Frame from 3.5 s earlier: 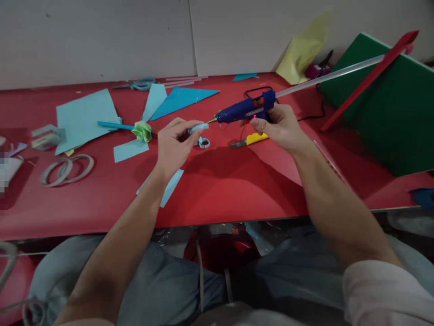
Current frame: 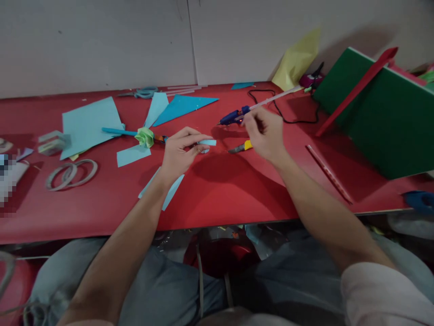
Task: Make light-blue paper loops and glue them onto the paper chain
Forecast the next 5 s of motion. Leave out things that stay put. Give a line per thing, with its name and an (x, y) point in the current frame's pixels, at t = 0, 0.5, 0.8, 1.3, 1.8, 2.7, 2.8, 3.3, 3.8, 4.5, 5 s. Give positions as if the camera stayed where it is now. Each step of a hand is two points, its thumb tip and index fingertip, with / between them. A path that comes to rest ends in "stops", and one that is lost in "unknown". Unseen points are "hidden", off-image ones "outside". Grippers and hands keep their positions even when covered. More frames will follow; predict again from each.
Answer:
light-blue paper strip: (207, 142) (213, 147) (208, 142) (196, 132) (182, 139) (175, 136) (175, 136) (183, 136) stops
light-blue paper chain: (204, 150) (204, 150) (204, 150) (204, 150) (204, 150) (191, 150) (192, 148) (190, 144) (191, 146) (189, 152) (187, 149)
left hand: (211, 144)/(211, 138) (214, 150)/(218, 141) (210, 146)/(213, 136) (202, 134)/(200, 128) (188, 142)/(181, 144) (178, 137)/(173, 142) (178, 137)/(174, 141) (187, 139)/(180, 142) (190, 143)/(185, 143) stops
right hand: (246, 111)/(244, 126) (217, 139)/(221, 145) (235, 122)/(241, 132) (241, 125)/(239, 131) (213, 146)/(207, 142) (203, 153)/(201, 155) (205, 148)/(202, 151) (203, 147)/(202, 143) (203, 150)/(196, 138) (197, 151)/(194, 139) (202, 138)/(203, 137)

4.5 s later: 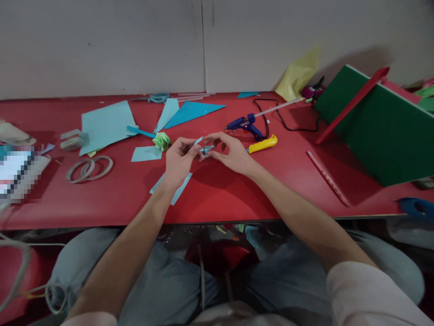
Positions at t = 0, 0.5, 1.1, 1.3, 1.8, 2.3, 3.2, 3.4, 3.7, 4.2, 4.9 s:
light-blue paper strip: (199, 140) (196, 140) (198, 142) (199, 141) (200, 142) (205, 144) (208, 148) stops
left hand: (201, 144)/(196, 145) (202, 143)/(197, 143) (199, 141)/(196, 139) (199, 141)/(198, 140) (201, 142)/(198, 138) (203, 146)/(202, 145) (206, 152)/(205, 149) (205, 152)/(205, 149) (206, 152)/(205, 149) (206, 149)/(204, 148) (208, 149)/(203, 147)
right hand: (206, 152)/(204, 141) (211, 140)/(212, 139) (210, 139)/(207, 135) (209, 140)/(207, 135) (209, 139)/(210, 136) (209, 140)/(206, 138) (213, 145)/(207, 147) (212, 146)/(207, 148) stops

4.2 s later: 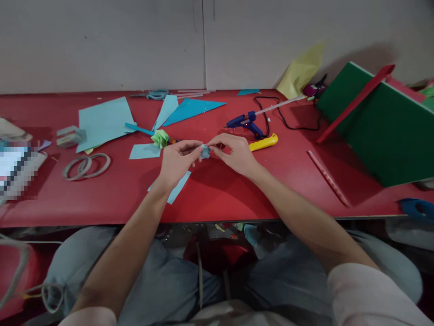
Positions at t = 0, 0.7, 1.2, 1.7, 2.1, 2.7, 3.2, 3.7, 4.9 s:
left hand: (205, 148)/(203, 146) (207, 148)/(202, 145) (210, 156)/(204, 149) (209, 150)/(204, 154) (208, 148)/(202, 149) (206, 148)/(202, 149) (208, 149)/(203, 148) (205, 148)/(202, 148) (207, 147)/(194, 162)
right hand: (210, 146)/(206, 148) (209, 146)/(206, 146) (207, 156)/(209, 147) (205, 146)/(211, 138) (205, 148)/(211, 140) (204, 150)/(205, 149) (204, 149)/(210, 151) (206, 148)/(207, 151) (214, 140)/(209, 147)

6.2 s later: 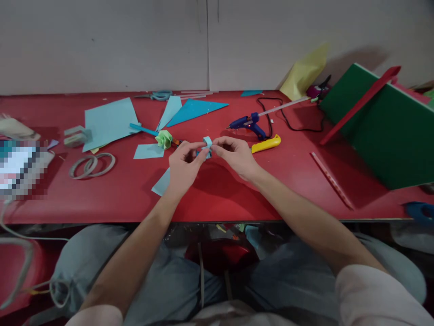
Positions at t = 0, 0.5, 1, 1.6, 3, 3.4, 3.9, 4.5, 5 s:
light-blue paper chain: (207, 154) (200, 158) (204, 159) (203, 159) (205, 156) (201, 152) (201, 152) (198, 158) (200, 156)
left hand: (208, 149)/(206, 146) (205, 146)/(198, 152) (210, 150)/(199, 152) (205, 144)/(204, 144) (204, 150)/(208, 149) (205, 143)/(202, 143) (209, 151)/(204, 153) (203, 156)/(201, 156) (198, 147)/(199, 148)
right hand: (209, 147)/(211, 149) (195, 150)/(206, 152) (202, 154)/(209, 155) (202, 156)/(206, 153) (206, 156)/(211, 155) (204, 147)/(206, 140) (212, 142)/(206, 141) (209, 146)/(209, 151) (205, 149)/(203, 137)

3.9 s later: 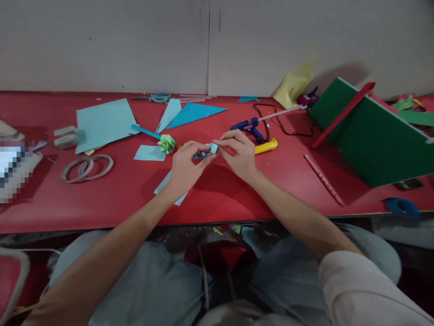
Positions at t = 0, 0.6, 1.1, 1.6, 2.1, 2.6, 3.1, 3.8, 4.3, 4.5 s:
light-blue paper strip: (214, 148) (211, 151) (207, 146) (204, 151) (205, 145) (189, 140) (205, 157) (195, 165) stops
light-blue paper chain: (207, 154) (204, 160) (205, 157) (202, 160) (207, 158) (190, 154) (205, 166) (197, 170) stops
left hand: (214, 153)/(209, 154) (208, 158)/(207, 158) (204, 149)/(204, 150) (198, 149)/(206, 147) (211, 149)/(205, 152) (187, 142)/(184, 149) (197, 160)/(200, 161) (186, 162)/(190, 167) stops
right hand: (218, 144)/(212, 143) (214, 148)/(215, 153) (211, 151)/(209, 139) (207, 155)/(209, 156) (208, 151)/(209, 155) (217, 142)/(209, 142) (217, 144)/(214, 136) (237, 121)/(237, 145) (260, 98)/(265, 111) (248, 141)/(265, 144)

